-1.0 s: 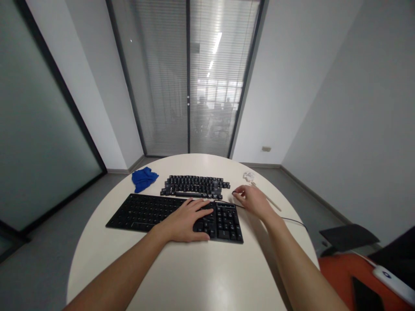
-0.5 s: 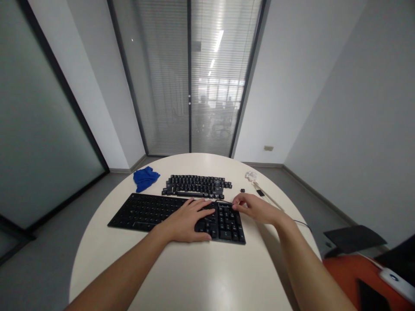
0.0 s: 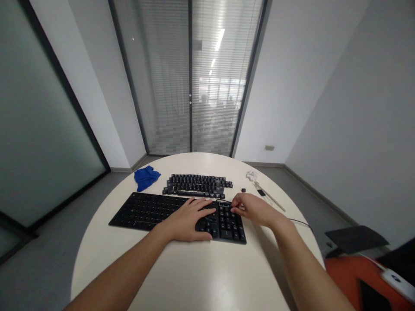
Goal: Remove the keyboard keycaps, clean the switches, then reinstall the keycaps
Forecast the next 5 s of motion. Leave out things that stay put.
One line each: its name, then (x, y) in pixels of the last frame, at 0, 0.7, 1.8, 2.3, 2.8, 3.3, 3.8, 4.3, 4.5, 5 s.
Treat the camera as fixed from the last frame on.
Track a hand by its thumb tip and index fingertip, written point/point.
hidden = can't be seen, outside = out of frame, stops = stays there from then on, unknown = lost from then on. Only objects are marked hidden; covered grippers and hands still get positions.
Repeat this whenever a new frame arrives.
black keycap: (244, 190) (244, 190) (244, 190) (244, 190) (244, 192) (242, 191) (237, 200) (237, 206) stops
right hand: (234, 209)/(233, 208) (234, 208)/(232, 207) (207, 231)/(229, 221) (228, 194)/(236, 201) (246, 195)/(242, 191) (245, 194)/(243, 192) (239, 202)/(236, 199) (240, 211)/(236, 210) (241, 211)/(236, 211) (237, 209)/(232, 205)

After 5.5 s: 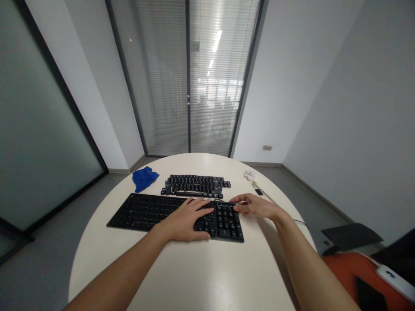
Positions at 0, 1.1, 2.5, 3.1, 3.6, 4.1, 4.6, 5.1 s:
black keyboard: (177, 217) (178, 218) hidden (200, 218) stops
black keycap: (229, 186) (229, 186) (228, 186) (229, 187) (230, 192) (231, 191) (238, 206) (236, 210)
right hand: (233, 209)/(229, 205) (216, 219)/(211, 207) (231, 192)/(229, 192) (232, 192)/(229, 189) (233, 194)/(231, 193) (236, 194)/(231, 191) (242, 211)/(235, 208) (243, 215)/(237, 211)

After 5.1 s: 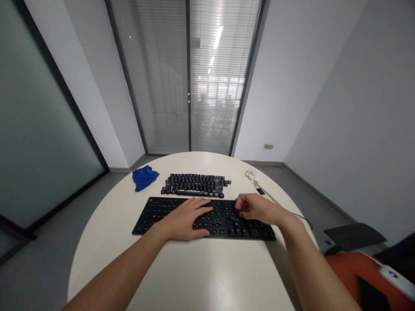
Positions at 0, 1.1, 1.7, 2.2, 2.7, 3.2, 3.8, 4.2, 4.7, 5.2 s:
black keycap: (226, 185) (226, 185) (226, 185) (226, 185) (226, 185) (226, 187) (229, 193) (232, 198) (232, 208) (231, 210)
right hand: (244, 215)/(238, 211) (244, 214)/(235, 211) (240, 212)/(236, 211) (241, 212)/(237, 210) (229, 193)/(225, 181) (228, 193)/(225, 187) (231, 194)/(229, 193) (234, 200)/(230, 198) (234, 211)/(230, 210) (234, 212)/(230, 214)

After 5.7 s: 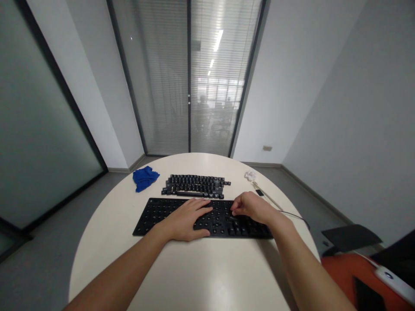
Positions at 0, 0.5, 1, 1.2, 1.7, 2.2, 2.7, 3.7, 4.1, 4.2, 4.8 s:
black keycap: (222, 186) (222, 186) (222, 186) (222, 185) (229, 190) (230, 208) (228, 211) (227, 212) hidden hidden hidden
right hand: (234, 213)/(232, 213) (235, 214)/(232, 215) (229, 192)/(223, 183) (226, 192)/(221, 183) (232, 191)/(231, 190) (232, 211)/(229, 211) (232, 214)/(229, 212) (229, 215)/(229, 216) (234, 194)/(233, 186) (234, 194)/(234, 184) (231, 189)/(230, 186)

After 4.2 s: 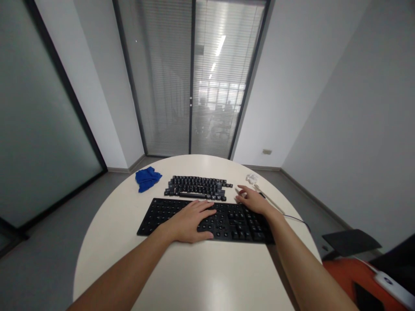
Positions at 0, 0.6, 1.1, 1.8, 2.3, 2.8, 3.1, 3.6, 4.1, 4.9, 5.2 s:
black keycap: (231, 186) (232, 189) (241, 198) (241, 206) (243, 205) (240, 206) (240, 207) (240, 207) (241, 209) hidden hidden
black keycap: (228, 185) (228, 185) (228, 185) (228, 185) (228, 185) (228, 185) (228, 185) (228, 185) (228, 185) (228, 185) (232, 194)
right hand: (237, 196)/(237, 186) (234, 191)/(233, 189) (242, 202)/(240, 200) (245, 211)/(240, 207) (245, 209)/(241, 206) (242, 209)/(238, 209) (242, 209)/(239, 209) (241, 210)/(239, 210) (240, 211)/(240, 211) (230, 191)/(229, 184) (234, 194)/(234, 194)

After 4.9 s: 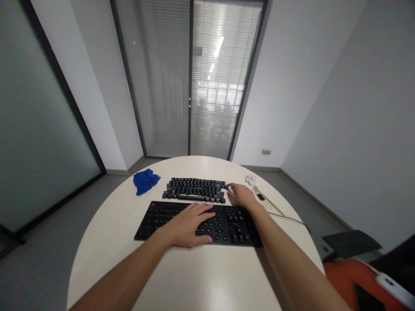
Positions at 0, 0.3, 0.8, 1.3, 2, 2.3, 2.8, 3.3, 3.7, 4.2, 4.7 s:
black keycap: (227, 187) (231, 196) (236, 206) (237, 210) (235, 209) stops
right hand: (229, 193)/(228, 186) (233, 196)/(233, 196) (236, 205)/(235, 207) (237, 211)/(236, 211) (235, 211)/(234, 212) (234, 212)/(235, 213) stops

